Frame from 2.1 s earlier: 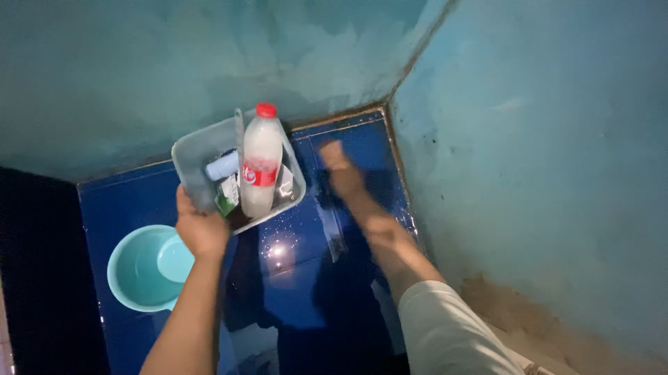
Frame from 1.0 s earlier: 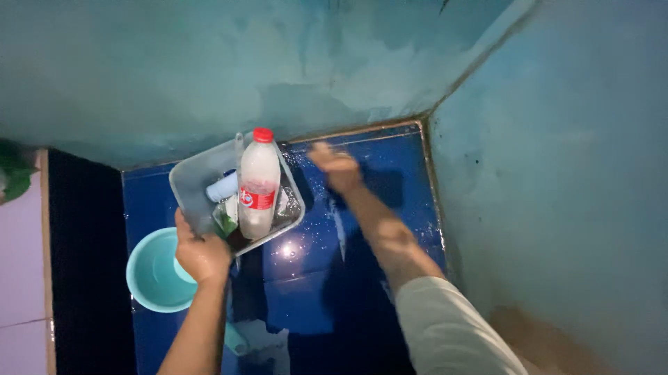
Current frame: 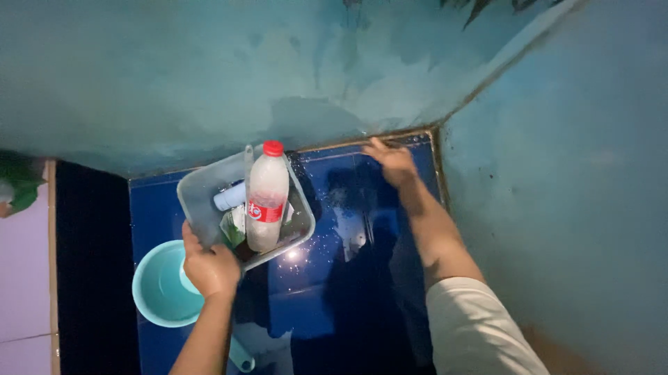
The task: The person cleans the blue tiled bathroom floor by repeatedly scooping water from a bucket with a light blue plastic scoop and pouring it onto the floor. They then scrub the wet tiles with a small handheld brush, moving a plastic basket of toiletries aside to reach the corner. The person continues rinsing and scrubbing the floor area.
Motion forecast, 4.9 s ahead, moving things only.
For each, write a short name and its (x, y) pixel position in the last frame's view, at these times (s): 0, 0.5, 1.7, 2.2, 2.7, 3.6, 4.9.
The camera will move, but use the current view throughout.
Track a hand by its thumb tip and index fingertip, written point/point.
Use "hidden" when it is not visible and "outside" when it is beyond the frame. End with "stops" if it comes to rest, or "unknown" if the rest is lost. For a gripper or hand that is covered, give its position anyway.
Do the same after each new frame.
clear plastic basket of toiletries: (246, 206) (241, 204) (410, 141) (415, 159) stops
light blue plastic water scoop: (171, 283) (171, 283) (171, 283) (171, 283) (171, 283) (82, 274) (76, 304)
small brown scrub brush: (376, 147) (410, 146) (357, 232) (268, 239) (229, 197) (357, 282) (306, 249)
left hand: (212, 249)/(188, 221) (206, 247)/(185, 218) (374, 140)/(359, 114) (199, 250)/(151, 229) (177, 271)/(151, 230) (90, 332)/(55, 291) (40, 344)/(6, 323)
right hand: (379, 158)/(363, 149) (400, 162)/(396, 146) (364, 243)/(363, 228) (283, 247)/(263, 236) (230, 209)/(227, 192) (352, 298)/(355, 280) (305, 263)/(299, 255)

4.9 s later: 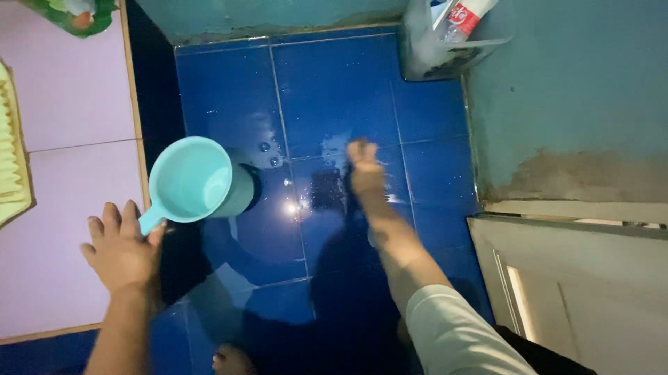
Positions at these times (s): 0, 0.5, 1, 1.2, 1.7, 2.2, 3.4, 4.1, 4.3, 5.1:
light blue plastic water scoop: (191, 180) (194, 172) (189, 164) (190, 167) (187, 167) (179, 170) (188, 165) stops
small brown scrub brush: (360, 149) (402, 135) (385, 141) (371, 151) (470, 146) (468, 152) (261, 202) (219, 222) (297, 174) (445, 198)
left hand: (163, 225)/(130, 207) (171, 216)/(132, 204) (169, 217)/(130, 202) (170, 217)/(131, 204) (170, 213)/(137, 212) (161, 213)/(127, 212) (168, 214)/(133, 203) (166, 213)/(140, 201) (168, 219)/(140, 206) (167, 218)/(145, 217)
right hand: (360, 165)/(356, 154) (390, 151)/(389, 130) (377, 161)/(373, 139) (370, 164)/(372, 143) (460, 167)/(463, 137) (448, 163)/(452, 144) (273, 202)/(262, 212) (225, 234)/(213, 225) (291, 194)/(288, 184) (426, 211)/(438, 197)

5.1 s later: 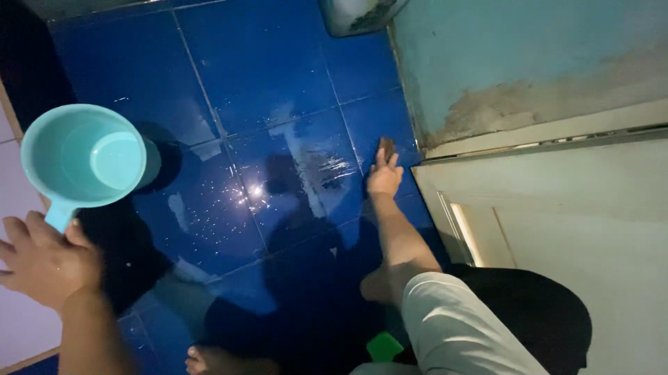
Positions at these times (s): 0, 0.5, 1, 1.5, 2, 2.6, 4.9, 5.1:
light blue plastic water scoop: (83, 155) (85, 153) (85, 159) (91, 157) (99, 152) outside outside outside
small brown scrub brush: (387, 151) (388, 134) (291, 102) (196, 137) (293, 116) (242, 188) stops
left hand: (76, 224)/(44, 228) (74, 211)/(41, 223) (67, 227)/(33, 215) (72, 223)/(34, 208) (80, 218)/(54, 217) outside outside outside
right hand: (371, 167)/(380, 152) (377, 145)/(380, 133) (296, 106)/(289, 114) (206, 139)/(204, 130) (293, 126)/(299, 125) (245, 213)/(245, 185) (267, 199)/(251, 165) (290, 200)/(275, 167)

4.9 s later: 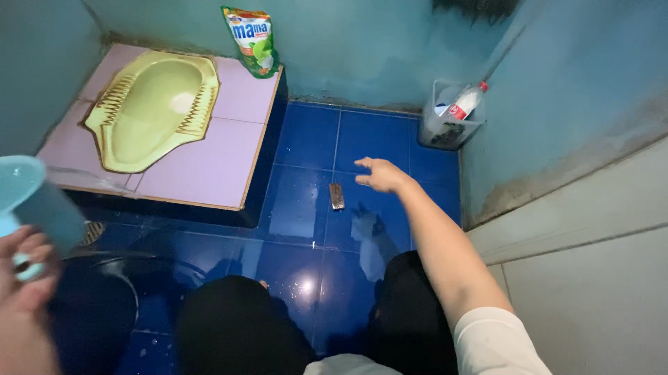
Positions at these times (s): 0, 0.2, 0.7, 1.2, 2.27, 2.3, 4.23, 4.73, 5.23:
light blue plastic water scoop: (29, 203) (105, 167) (250, 81) (263, 114) (347, 52) (344, 51) hidden hidden (9, 195)
left hand: (31, 235)/(13, 242) (143, 189)/(134, 192) (283, 101)/(284, 103) (282, 137)/(279, 132) (340, 92)/(342, 64) (336, 93)/(339, 63) unknown
right hand: (356, 179)/(355, 163) (366, 186)/(366, 171) (388, 185)/(387, 171) (394, 193)/(393, 179) (461, 181)/(474, 173) (461, 181)/(475, 173) (369, 190)/(373, 179) (366, 187)/(370, 177) (369, 183)/(371, 170)

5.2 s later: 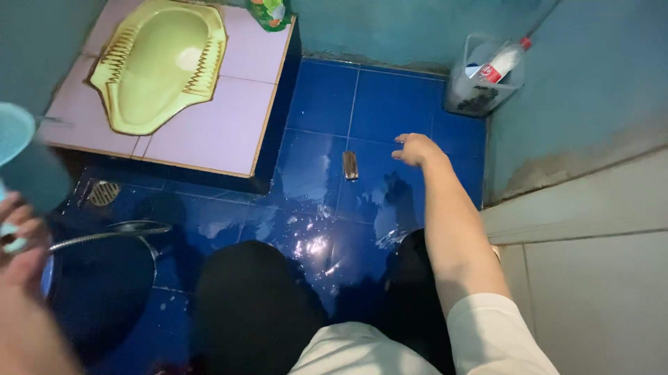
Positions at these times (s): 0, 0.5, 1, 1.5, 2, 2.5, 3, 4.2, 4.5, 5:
light blue plastic water scoop: (23, 156) (137, 134) (179, 130) (222, 85) (269, 72) (339, 52) (280, 40) outside (17, 257) (8, 249)
left hand: (11, 201)/(8, 206) (175, 147)/(173, 143) (206, 147)/(210, 145) (263, 120)/(257, 114) (304, 113)/(291, 102) (353, 120)/(354, 102) (313, 113)/(308, 93) (28, 287)/(21, 297) (54, 274)/(47, 285) (8, 270)/(4, 284)
right hand: (393, 154)/(396, 139) (395, 153)/(397, 138) (399, 156)/(402, 144) (410, 161)/(413, 149) (446, 171)/(451, 161) (464, 181)/(471, 170) (456, 172)/(461, 163) (341, 157)/(344, 142) (341, 157)/(346, 142) (349, 157)/(353, 145)

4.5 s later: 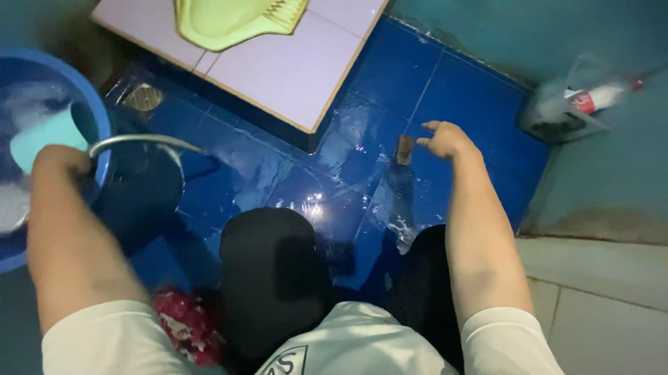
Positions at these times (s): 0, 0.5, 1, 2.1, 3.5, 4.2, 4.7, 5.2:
light blue plastic water scoop: (52, 138) (48, 125) hidden (289, 22) stops
small brown scrub brush: (404, 149) (404, 149) hidden (380, 134) (339, 129) (395, 114) (338, 152) (314, 156)
left hand: (87, 166)/(76, 174) (43, 149)/(37, 162) unknown
right hand: (418, 140)/(425, 125) (417, 141)/(423, 129) (381, 142)/(388, 133) (383, 148)/(382, 143) (339, 146)/(339, 125) (384, 128)/(397, 113) (335, 169)/(335, 157) (321, 170)/(312, 158)

